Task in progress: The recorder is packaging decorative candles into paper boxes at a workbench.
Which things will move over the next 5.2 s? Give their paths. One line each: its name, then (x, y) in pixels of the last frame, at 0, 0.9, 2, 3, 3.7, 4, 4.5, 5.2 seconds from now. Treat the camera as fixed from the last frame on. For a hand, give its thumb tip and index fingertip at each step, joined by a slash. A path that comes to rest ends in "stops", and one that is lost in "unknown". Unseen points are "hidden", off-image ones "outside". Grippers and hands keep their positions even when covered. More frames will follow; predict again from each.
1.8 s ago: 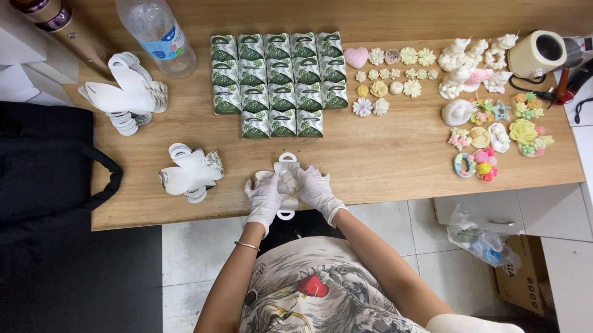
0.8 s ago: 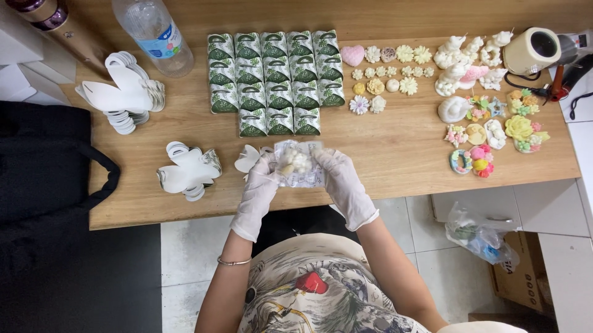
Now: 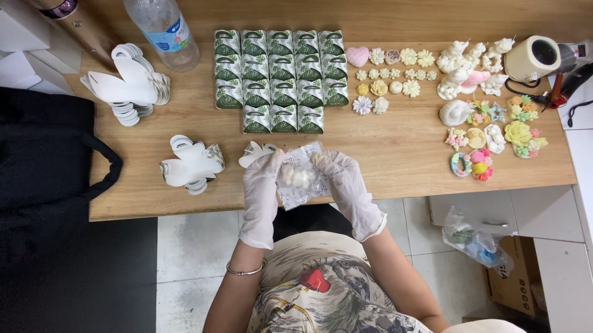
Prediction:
white bear-shaped candle: (298, 176) (302, 174) hidden (298, 188) (325, 164) (322, 172) (322, 172) (317, 171)
clear printed plastic pouch: (301, 176) (303, 172) (302, 174) (289, 183) (213, 132) (213, 119) (221, 131) (221, 131)
left hand: (278, 154)/(282, 156) (302, 183)/(298, 157) (299, 190)/(300, 181) (296, 185)/(275, 161) (211, 141)/(211, 141) (223, 133)/(197, 118) (242, 135)/(210, 137) (316, 184)/(317, 153)
right hand: (318, 159)/(313, 162) (344, 154)/(326, 154) (335, 160)/(328, 161) (314, 189)/(301, 181) (338, 163)/(320, 160) (333, 168)/(316, 166) (336, 169)/(320, 173) (325, 154)/(321, 169)

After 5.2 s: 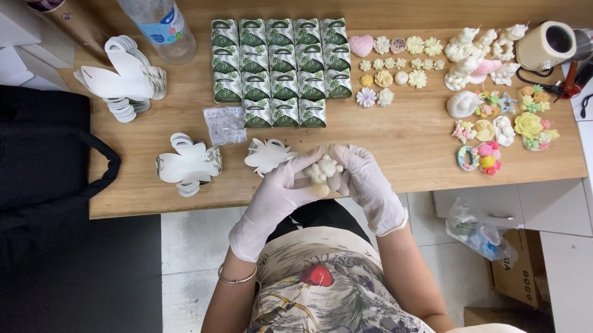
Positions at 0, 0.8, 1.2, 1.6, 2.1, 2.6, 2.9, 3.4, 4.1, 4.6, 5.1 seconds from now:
white bear-shaped candle: (323, 169) (324, 167) (318, 177) (311, 172) (297, 163) (309, 155) (312, 156) (303, 156) (291, 159) (309, 165) (313, 171)
left hand: (323, 184)/(325, 151) (327, 193)/(308, 145) (333, 199)/(313, 146) (329, 195)/(307, 145) (318, 179)/(280, 140) (312, 190)/(285, 131) (309, 186)/(296, 142) (308, 179)/(300, 146) (281, 171)/(293, 151) (323, 192)/(294, 146) (325, 195)/(304, 151)
right hand: (332, 152)/(328, 166) (341, 144)/(335, 147) (324, 152)/(323, 156) (335, 147)/(314, 153) (317, 166)/(301, 152) (327, 162)/(307, 146) (329, 163)/(312, 147) (330, 162)/(311, 147) (334, 167)/(315, 142) (328, 164)/(309, 152) (324, 162)/(301, 157)

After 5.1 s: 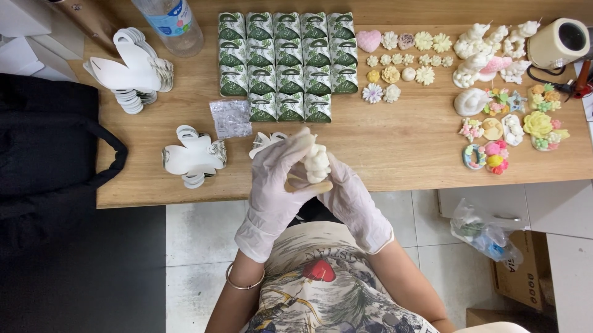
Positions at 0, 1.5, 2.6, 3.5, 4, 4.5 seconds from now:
white bear-shaped candle: (317, 163) (322, 154) (409, 109) (397, 92) (407, 91) (407, 91)
left hand: (329, 186)/(309, 140) (311, 171)/(298, 142) (319, 177)/(315, 154) (296, 178)/(295, 166) (258, 172)/(234, 153) (257, 157)/(250, 137)
right hand: (328, 154)/(306, 149) (331, 166)/(326, 148) (405, 111)/(401, 110) (398, 90)/(400, 92) (367, 120)/(369, 112) (292, 151)/(299, 139)

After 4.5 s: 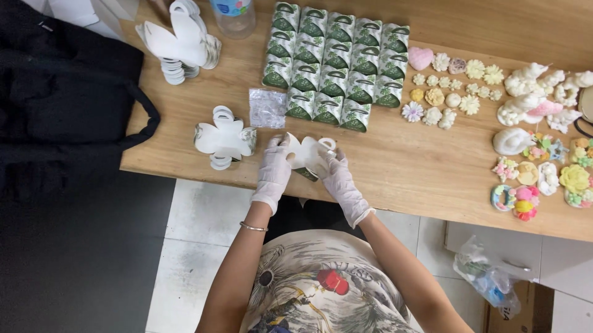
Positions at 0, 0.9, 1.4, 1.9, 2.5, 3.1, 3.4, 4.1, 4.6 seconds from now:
green and white folding paper box: (308, 155) (225, 137) (230, 138) stops
green and white folding paper box: (355, 116) (355, 116) (355, 116) (362, 119) (347, 161) (338, 162) (337, 164) (330, 167) (324, 162)
left hand: (292, 156)/(289, 134) (210, 150)/(204, 125) (209, 153)/(211, 140) (269, 173)/(277, 162) (344, 167)/(344, 148) (340, 171)/(332, 155) (332, 163)/(327, 154) (307, 152)/(302, 153) (317, 178)/(320, 155)
right hand: (325, 156)/(333, 145) (249, 152)/(238, 135) (259, 160)/(255, 138) (365, 112)/(379, 101) (341, 172)/(352, 152) (334, 174)/(346, 150) (330, 174)/(344, 152) (329, 181)/(343, 158) (323, 169)/(333, 151)

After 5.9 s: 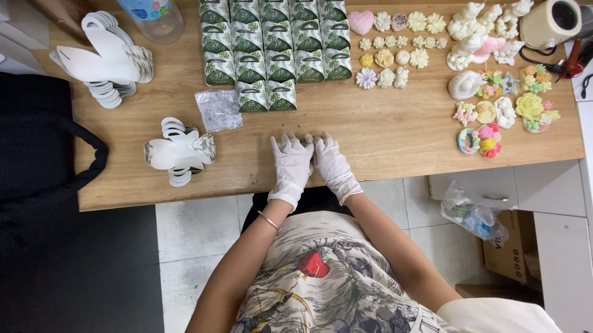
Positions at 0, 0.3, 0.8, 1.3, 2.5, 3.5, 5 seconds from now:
green and white folding paper box: (309, 153) (313, 153) (312, 150) (310, 146) (316, 141) (302, 138) (281, 128)
left hand: (308, 158)/(306, 136) (312, 164)/(308, 135) (312, 165)/(305, 134) (309, 165)/(294, 139) (311, 165)/(299, 134) (304, 165)/(284, 127) (279, 130)/(280, 128)
right hand: (315, 152)/(314, 137) (317, 150)/(317, 141) (314, 147)/(316, 139) (318, 151)/(324, 142) (331, 130)/(326, 124) (302, 160)/(307, 138) (303, 146)/(301, 115)

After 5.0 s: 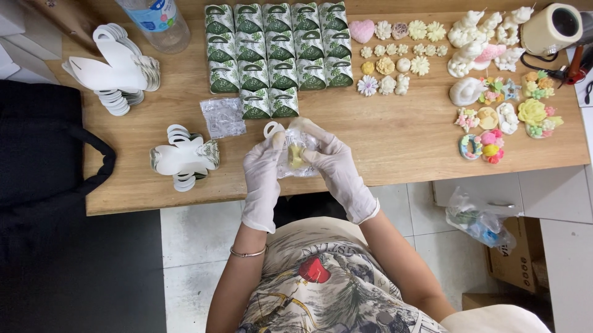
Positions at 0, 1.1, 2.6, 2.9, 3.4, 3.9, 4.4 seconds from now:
clear printed plastic pouch: (297, 153) (313, 138) (291, 134) (287, 153) (263, 147) (279, 154) (290, 153)
small yellow candle: (296, 154) (319, 142) hidden (283, 151) (259, 144) (278, 146) (294, 153)
left hand: (278, 138)/(279, 137) (270, 139)/(270, 128) (254, 140)/(288, 129) (260, 137)/(286, 126) (246, 143)/(231, 113) (272, 149)/(256, 114) (278, 163)/(273, 143)
right hand: (302, 154)/(300, 125) (340, 131)/(350, 108) (328, 143)/(321, 133) (307, 170)/(300, 158) (308, 155)/(309, 152) (294, 168)/(293, 135) (294, 169)/(305, 140)

